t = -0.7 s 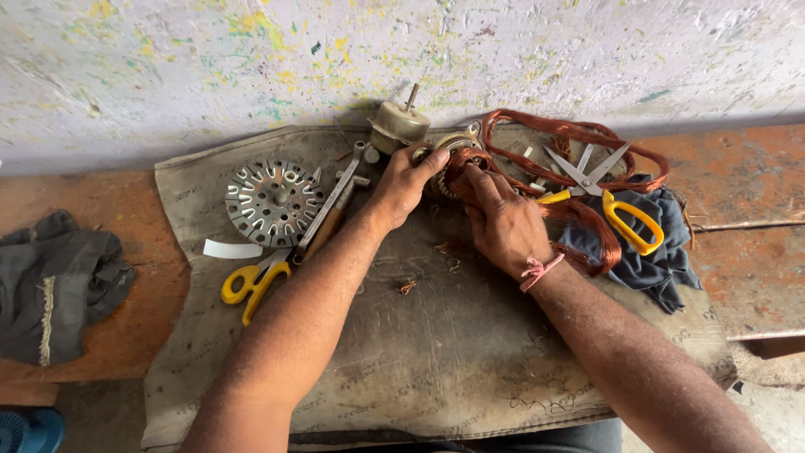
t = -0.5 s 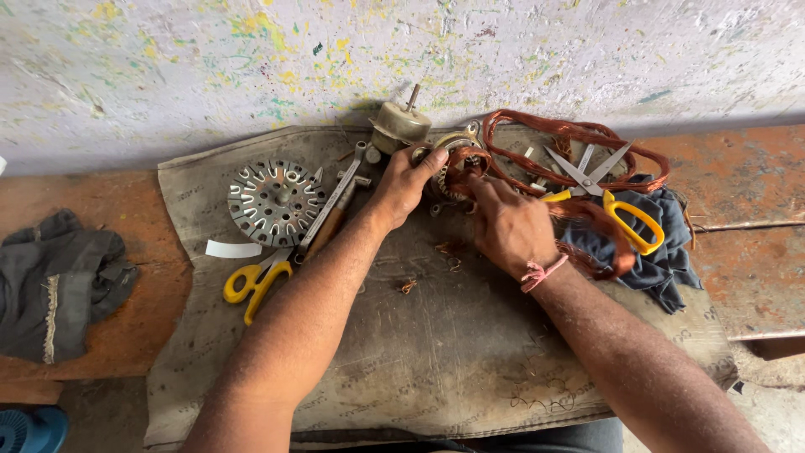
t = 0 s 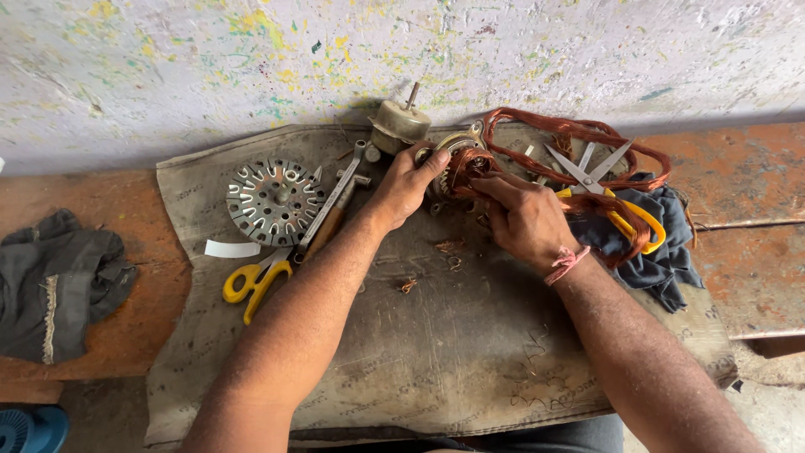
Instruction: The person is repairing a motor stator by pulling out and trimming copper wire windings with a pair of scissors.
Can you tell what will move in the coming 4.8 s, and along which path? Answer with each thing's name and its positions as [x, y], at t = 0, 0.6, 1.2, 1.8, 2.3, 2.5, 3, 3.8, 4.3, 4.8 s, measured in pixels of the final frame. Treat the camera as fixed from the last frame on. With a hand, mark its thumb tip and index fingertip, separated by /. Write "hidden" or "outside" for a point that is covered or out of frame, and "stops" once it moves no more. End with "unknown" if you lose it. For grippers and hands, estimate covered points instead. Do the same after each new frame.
round metal motor stator: [457, 166] [458, 168] [457, 168] [458, 169] [466, 171] [464, 170] [462, 170] [455, 168] [453, 169] [444, 187]
copper wire coil: [614, 216] [616, 219] [609, 225] [611, 229] [613, 233] [605, 230] [608, 228] [653, 87] [656, 151] [633, 139]
left hand: [443, 154]/[453, 151] [449, 156]/[454, 161] [445, 156]/[453, 160] [450, 158]/[451, 165] [456, 164]/[450, 158] [455, 166]/[450, 162] [451, 167]/[449, 163] [448, 167]/[450, 160] [447, 168]/[449, 162] [445, 161]/[449, 164]
right hand: [491, 203]/[474, 178] [497, 192]/[474, 167] [485, 191]/[472, 170] [478, 215]/[481, 197] [467, 212]/[497, 191] [467, 195]/[481, 189] [473, 192]/[484, 187] [689, 66]/[660, 85] [580, 164]/[550, 121] [539, 173]/[524, 128]

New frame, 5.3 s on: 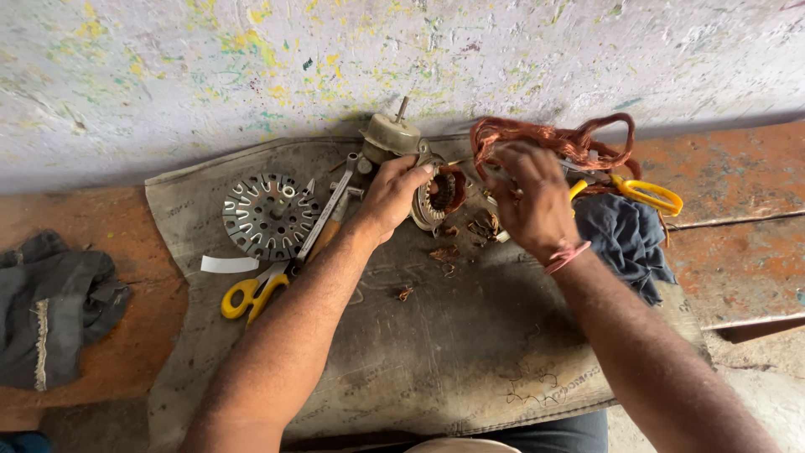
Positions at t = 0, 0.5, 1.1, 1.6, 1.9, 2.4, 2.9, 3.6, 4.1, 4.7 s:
round metal motor stator: [435, 195] [445, 189] [444, 181] [442, 181] [442, 178] [445, 180] [451, 180] stops
left hand: [428, 168]/[440, 176] [453, 210]/[449, 157] [450, 178]/[449, 161] [448, 179]/[427, 150] [447, 179]/[432, 155] [447, 192]/[440, 151] [452, 190]/[440, 155] [453, 191]/[441, 153] [452, 190]/[443, 153] [450, 190]/[448, 152]
right hand: [500, 175]/[499, 152] [475, 179]/[474, 171] [474, 195]/[466, 194] [489, 179]/[493, 173] [464, 199]/[474, 187] [473, 194]/[484, 171] [471, 199]/[479, 152] stops

